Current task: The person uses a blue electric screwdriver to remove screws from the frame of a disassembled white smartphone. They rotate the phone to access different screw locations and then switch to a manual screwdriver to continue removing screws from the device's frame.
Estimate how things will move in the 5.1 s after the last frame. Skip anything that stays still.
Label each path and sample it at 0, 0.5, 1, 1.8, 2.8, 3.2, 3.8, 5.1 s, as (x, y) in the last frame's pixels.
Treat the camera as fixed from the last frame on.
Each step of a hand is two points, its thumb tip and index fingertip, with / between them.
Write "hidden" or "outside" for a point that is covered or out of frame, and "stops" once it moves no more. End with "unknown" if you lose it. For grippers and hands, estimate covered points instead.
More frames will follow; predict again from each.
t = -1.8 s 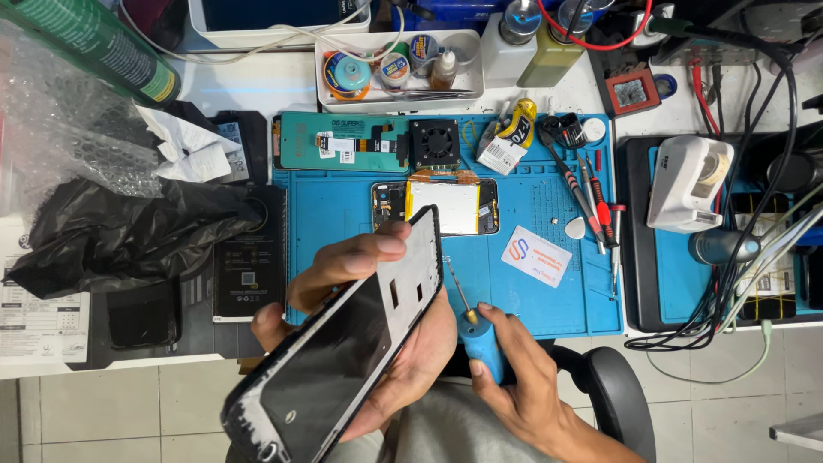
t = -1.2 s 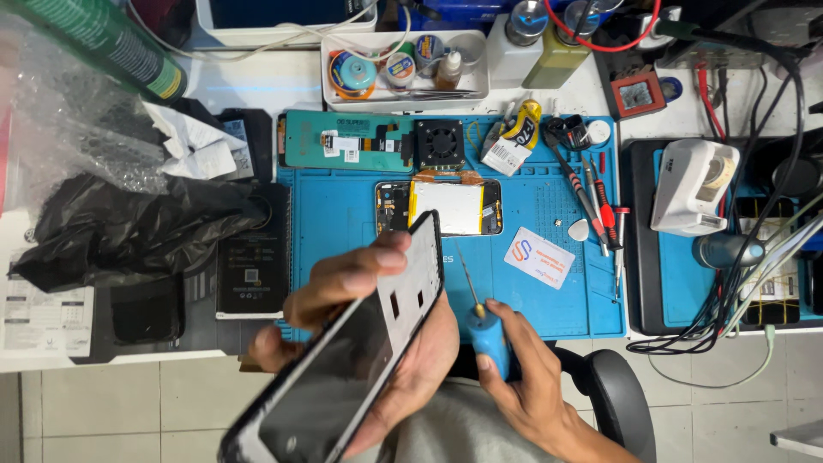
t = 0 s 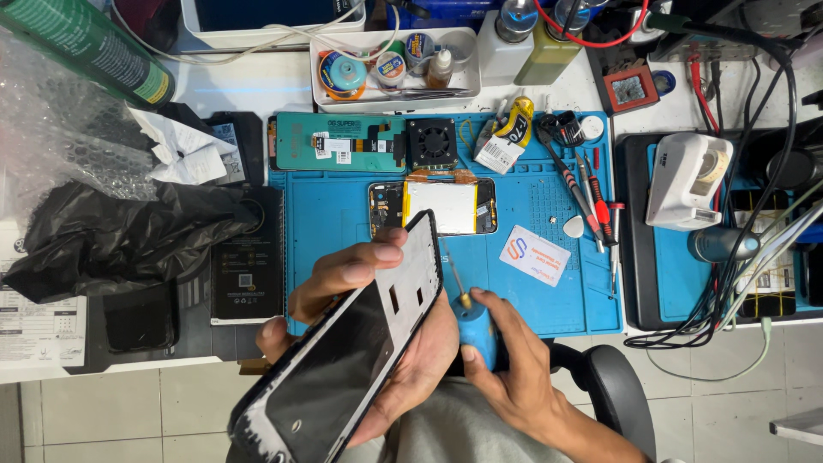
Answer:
white and black smartphone frame: (348, 347) (342, 352) (333, 347) (331, 354) (334, 343) (298, 263) (315, 197) (363, 206)
blue electric screwdriver: (476, 331) (481, 341) (480, 344) (482, 329) (503, 318) (523, 309) (525, 307) (520, 296)
left hand: (339, 452)/(261, 333) (335, 446)/(250, 335) (324, 445)/(244, 330) (316, 441)/(238, 333) (314, 420)/(249, 300) (234, 341)/(288, 209) (233, 246)/(325, 157) (286, 225)/(376, 160)
right hand: (466, 347)/(483, 293) (472, 353)/(487, 304) (471, 357)/(484, 306) (470, 346)/(484, 294) (491, 332)/(504, 282) (509, 321)/(521, 273) (511, 319)/(518, 273) (505, 307)/(518, 260)

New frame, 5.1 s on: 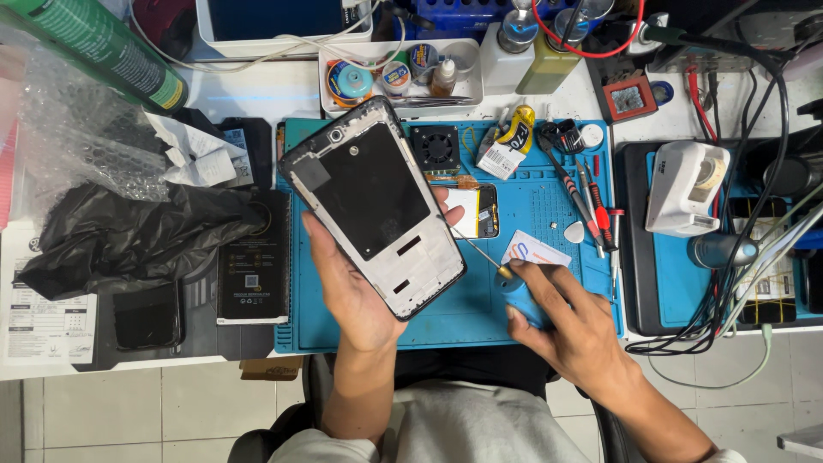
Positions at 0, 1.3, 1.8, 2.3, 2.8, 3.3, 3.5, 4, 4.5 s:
white and black smartphone frame: (373, 206) (388, 215) (405, 226) (407, 234) (418, 241) (430, 249) (416, 250) (421, 254) (421, 273)
blue electric screwdriver: (522, 297) (514, 305) (517, 289) (517, 282) (517, 275) (526, 262) (534, 258) (528, 274) (571, 250)
left hand: (300, 223)/(386, 163) (325, 233)/(389, 175) (345, 245)/(421, 197) (343, 249)/(427, 203) (352, 249)/(439, 206) (369, 254)/(453, 216) (352, 268)/(434, 220) (359, 268)/(436, 218) (360, 263)/(448, 248)
right hand: (508, 309)/(521, 262) (500, 314)/(517, 270) (502, 298)/(521, 252) (500, 291)/(519, 245) (501, 280)/(520, 238) (510, 268)/(530, 223) (518, 265)/(540, 222) (510, 276)/(530, 238) (552, 259)/(565, 228)

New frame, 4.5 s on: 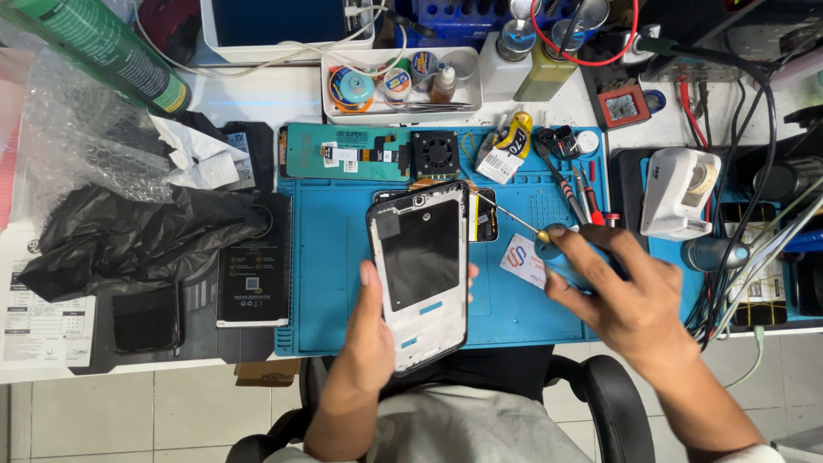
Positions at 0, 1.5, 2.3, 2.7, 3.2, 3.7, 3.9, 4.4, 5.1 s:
white and black smartphone frame: (420, 277) (387, 302) (393, 306) (392, 304) (397, 306) (405, 310) (407, 315) (396, 318) (366, 332)
blue electric screwdriver: (567, 253) (574, 260) (565, 265) (569, 271) (569, 274) (565, 271) (566, 269) (573, 270) (583, 277)
left hand: (361, 266)/(448, 252) (351, 258)/(415, 273) (361, 263)/(420, 269) (354, 258)/(418, 275) (366, 262)/(425, 277) (382, 268)/(436, 284) (387, 270)/(436, 307) (392, 272)/(433, 305) (394, 296)/(404, 285)
right hand: (548, 262)/(561, 231) (570, 285)/(554, 245) (557, 291)/(543, 250) (560, 300)/(549, 258) (556, 300)/(549, 256) (556, 298)/(546, 253) (558, 296)/(545, 252) (571, 299)/(550, 258) (619, 286)/(544, 274)

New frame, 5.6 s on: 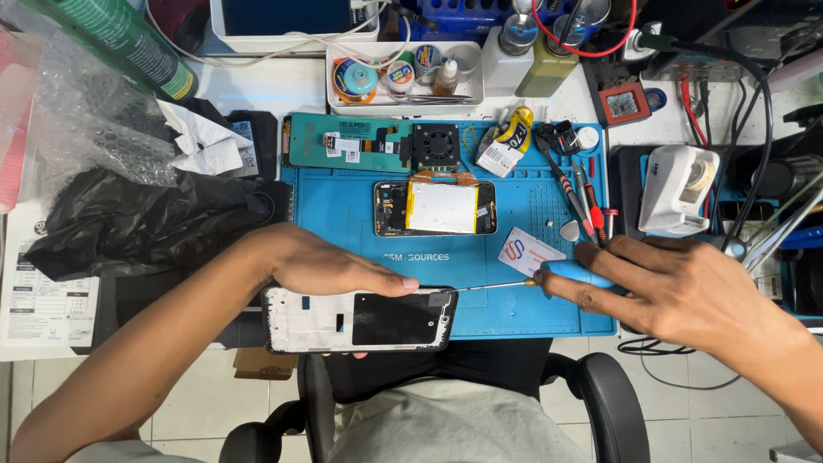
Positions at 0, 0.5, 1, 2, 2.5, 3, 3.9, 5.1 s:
white and black smartphone frame: (359, 319) (365, 306) (392, 300) (358, 234) (344, 266) (335, 287) (332, 303) (335, 360)
blue electric screwdriver: (575, 278) (585, 298) (534, 264) (503, 353) (488, 375) (477, 375) (475, 378) (468, 390)
left hand: (407, 289)/(404, 281) (408, 248)/(413, 287) (354, 164)/(449, 217) (478, 240)/(417, 188) (465, 241)/(402, 203) (459, 248)/(380, 215) (459, 255)/(379, 228) (453, 271)/(402, 272)
right hand: (616, 283)/(535, 270) (565, 321)/(557, 256) (491, 278)/(503, 243) (484, 369)/(512, 291) (471, 389)/(498, 316) (459, 390)/(489, 317) (456, 391)/(486, 321) (448, 403)/(471, 330)

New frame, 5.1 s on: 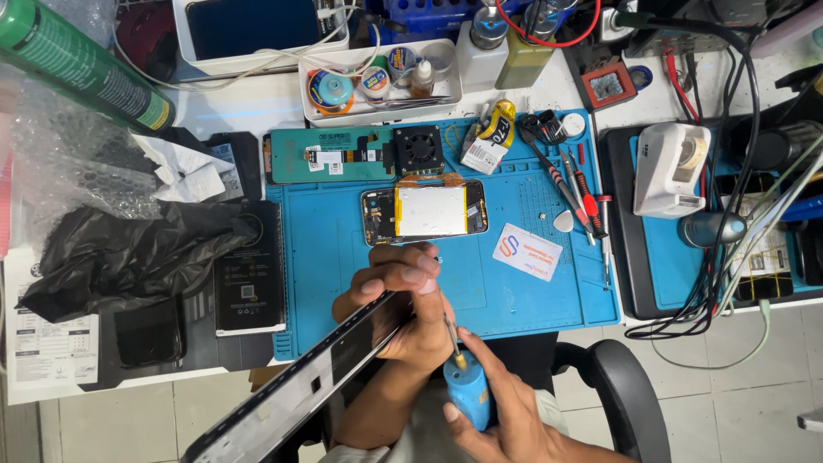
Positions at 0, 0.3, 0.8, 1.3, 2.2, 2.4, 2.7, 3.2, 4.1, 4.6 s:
white and black smartphone frame: (315, 377) (322, 373) (297, 365) (298, 369) (316, 377) (317, 377) (323, 379) (324, 377) (303, 365) (294, 246)
blue electric screwdriver: (467, 391) (466, 395) (466, 393) (467, 392) (465, 393) (466, 394) (464, 395) (465, 396) (465, 386) (496, 349)
left hand: (433, 275)/(377, 282) (419, 282)/(365, 290) (399, 278)/(343, 285) (403, 288)/(349, 292) (413, 284)/(360, 294) (412, 283)/(358, 296) (415, 285)/(361, 297) (411, 285)/(360, 297) (401, 278)/(350, 277) (350, 288)/(353, 205)
right hand: (448, 406)/(466, 329) (451, 417)/(469, 335) (451, 419)/(459, 333) (451, 418)/(458, 333) (450, 419)/(458, 336) (450, 418)/(457, 335) (449, 420)/(458, 336) (449, 421)/(457, 335) (451, 412)/(457, 326) (478, 367)/(491, 290)

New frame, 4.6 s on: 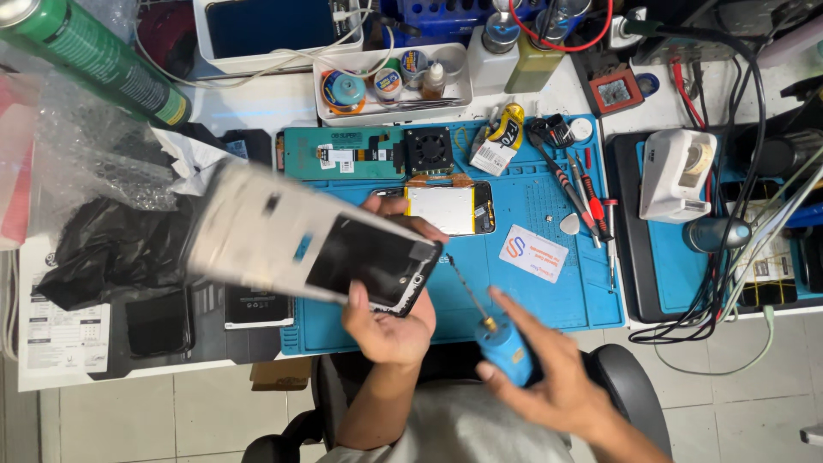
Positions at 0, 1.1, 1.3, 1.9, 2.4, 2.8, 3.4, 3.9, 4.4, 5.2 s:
white and black smartphone frame: (314, 242) (353, 201) (353, 201) (367, 206) (343, 201) (345, 204) (357, 205) (375, 209) (403, 214) (389, 213)
blue electric screwdriver: (504, 350) (528, 326) (528, 326) (524, 313) (529, 321) (522, 325) (531, 318) (524, 307) (527, 292) (520, 305)
left hand: (368, 284)/(370, 204) (453, 245)/(413, 198) (454, 247)/(415, 199) (461, 251)/(444, 218) (450, 243)/(421, 208) (455, 242)/(425, 208) (460, 247)/(428, 210) (469, 253)/(451, 223) (484, 258)/(473, 242) (457, 248)/(453, 233)
right hand: (487, 367)/(501, 292) (512, 340)/(521, 276) (512, 339)/(520, 276) (506, 327)/(516, 262) (513, 331)/(520, 272) (504, 335)/(514, 274) (512, 324)/(525, 266) (509, 318)/(520, 257) (511, 303)/(525, 242) (503, 314)/(515, 260)

